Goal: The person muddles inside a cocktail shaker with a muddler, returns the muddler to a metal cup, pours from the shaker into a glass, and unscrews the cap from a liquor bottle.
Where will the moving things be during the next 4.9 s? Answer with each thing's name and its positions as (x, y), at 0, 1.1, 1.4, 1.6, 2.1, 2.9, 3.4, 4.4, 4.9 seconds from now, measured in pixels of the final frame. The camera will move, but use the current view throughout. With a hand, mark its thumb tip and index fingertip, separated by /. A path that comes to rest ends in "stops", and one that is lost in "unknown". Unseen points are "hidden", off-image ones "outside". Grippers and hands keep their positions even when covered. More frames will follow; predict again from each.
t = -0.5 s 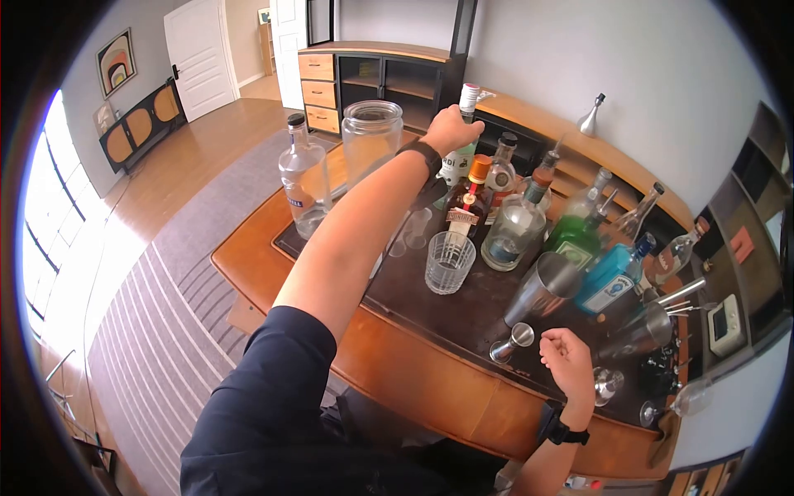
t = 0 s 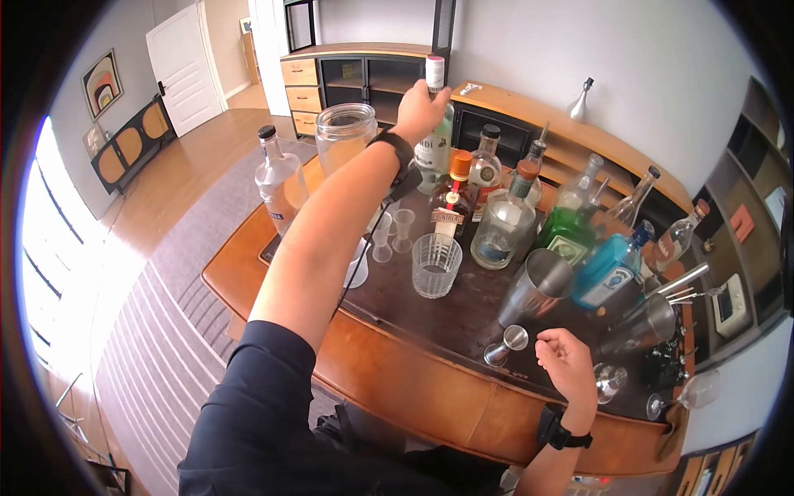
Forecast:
pale green Bacardi rum bottle: (432, 140) (436, 232) (467, 318) (486, 312) (485, 301) (485, 299) (487, 294) (485, 301) (482, 294)
white screw cap with red top: (435, 64) outside (493, 161) (514, 186) (517, 185) (528, 186) hidden hidden hidden
left hand: (450, 90)/(431, 95) (463, 62)/(457, 82) (514, 239)/(507, 222) (528, 252)/(519, 229) (526, 247)/(517, 225) (526, 251)/(514, 232) (523, 247)/(516, 235) (523, 247)/(521, 235) (499, 232)/(504, 221)
right hand: (539, 343)/(540, 338) (549, 340)/(546, 335) (550, 337)/(548, 333) (550, 336)/(548, 333) (567, 332)/(564, 325) (501, 183)/(540, 189) (502, 181)/(530, 189) (503, 175)/(532, 175) (477, 191)/(511, 184)

